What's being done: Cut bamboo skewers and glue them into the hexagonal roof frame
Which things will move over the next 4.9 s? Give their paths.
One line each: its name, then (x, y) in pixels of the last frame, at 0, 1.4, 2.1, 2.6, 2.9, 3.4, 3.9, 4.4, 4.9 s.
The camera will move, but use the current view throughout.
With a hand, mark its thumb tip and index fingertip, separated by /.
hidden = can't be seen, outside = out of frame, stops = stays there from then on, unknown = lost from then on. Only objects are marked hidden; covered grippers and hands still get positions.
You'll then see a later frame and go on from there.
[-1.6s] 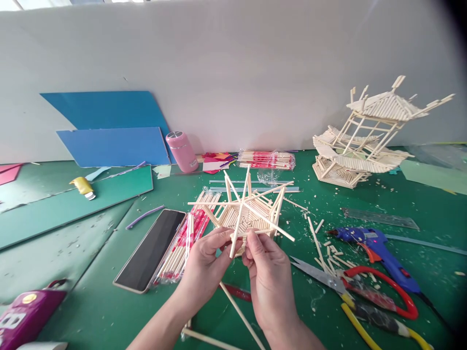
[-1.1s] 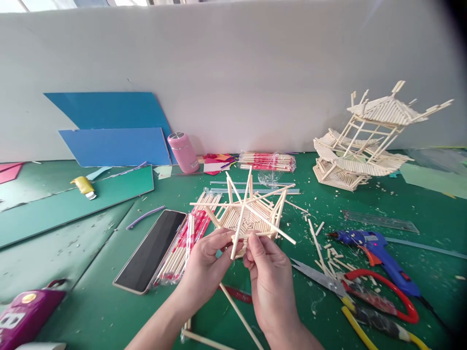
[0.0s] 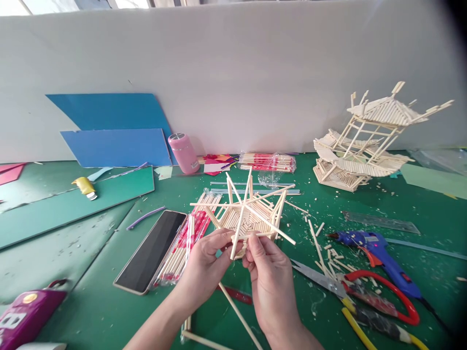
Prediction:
hexagonal bamboo frame: (247, 221) (251, 213) (252, 213) (253, 212) (252, 212) (252, 212) (248, 220) (245, 218) (245, 218)
left hand: (244, 247)/(252, 243) (265, 236)/(263, 248) (266, 239)/(265, 250) (266, 238)/(265, 252) (267, 238)/(265, 253) (267, 243)/(270, 249) (280, 255)/(283, 249) (271, 232)/(275, 238) (274, 234)/(278, 243)
right hand: (253, 236)/(244, 250) (273, 238)/(270, 237) (274, 238)/(271, 238) (274, 237)/(271, 237) (274, 238)/(271, 237) (275, 237)/(271, 234) (276, 239)/(271, 232) (275, 240)/(270, 231) (275, 238)/(268, 230)

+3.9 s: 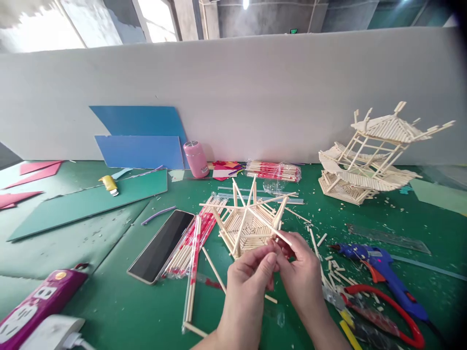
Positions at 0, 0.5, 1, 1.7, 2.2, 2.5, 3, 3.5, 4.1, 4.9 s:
left hand: (278, 255)/(281, 251) (270, 234)/(274, 240) (273, 236)/(276, 245) (270, 235)/(273, 251) (270, 235)/(273, 250) (270, 234)/(274, 248) (271, 234)/(274, 248) (268, 233)/(274, 257) (273, 245)/(275, 237) (275, 247)/(279, 237)

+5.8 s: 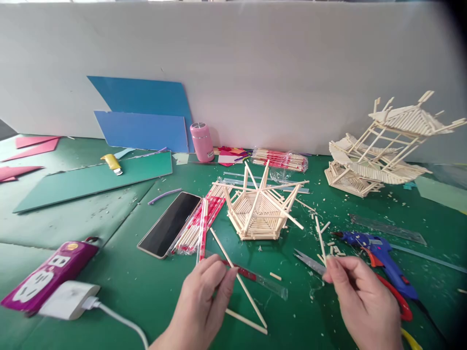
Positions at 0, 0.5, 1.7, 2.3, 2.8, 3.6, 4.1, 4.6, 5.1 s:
short bamboo stick: (238, 317) (238, 317) (260, 283) (265, 231) (259, 215) stops
long bamboo skewer: (239, 277) (238, 279) (233, 248) stops
left hand: (231, 270)/(224, 300) (238, 281)/(239, 281) (247, 275)/(259, 265) (236, 235)/(250, 233) (235, 219)/(244, 222) stops
right hand: (329, 261)/(330, 270) (283, 294)/(282, 288) (293, 288)/(291, 292) (300, 233)/(296, 231) (300, 220)/(292, 211) (295, 221)/(285, 212) (295, 221)/(286, 211) (295, 221)/(286, 209) (301, 219)/(287, 209)

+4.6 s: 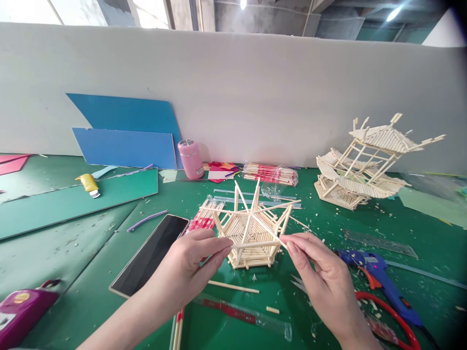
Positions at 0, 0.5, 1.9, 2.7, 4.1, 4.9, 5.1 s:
left hand: (226, 249)/(235, 252) (226, 250)/(234, 253) (227, 249)/(234, 254) (225, 250)/(235, 251) (232, 246)/(241, 247) (239, 247)/(243, 257) (241, 248)/(244, 259)

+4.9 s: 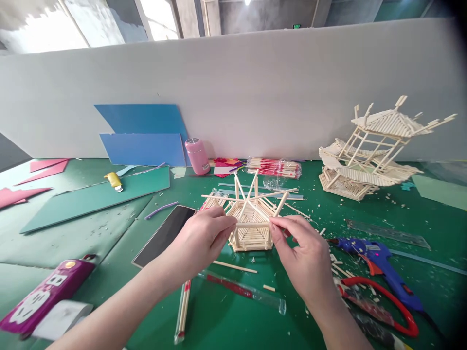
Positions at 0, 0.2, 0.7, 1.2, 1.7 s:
short bamboo stick: (248, 226) (249, 225) (250, 226) (241, 218) (290, 306)
left hand: (232, 226)/(237, 236) (234, 226)/(238, 237) (239, 223)/(235, 241) (227, 227)/(233, 234) (281, 315)/(284, 341)
right hand: (275, 227)/(269, 221) (274, 227)/(268, 221) (276, 227)/(269, 221) (312, 237)/(309, 218) (394, 295)/(392, 284)

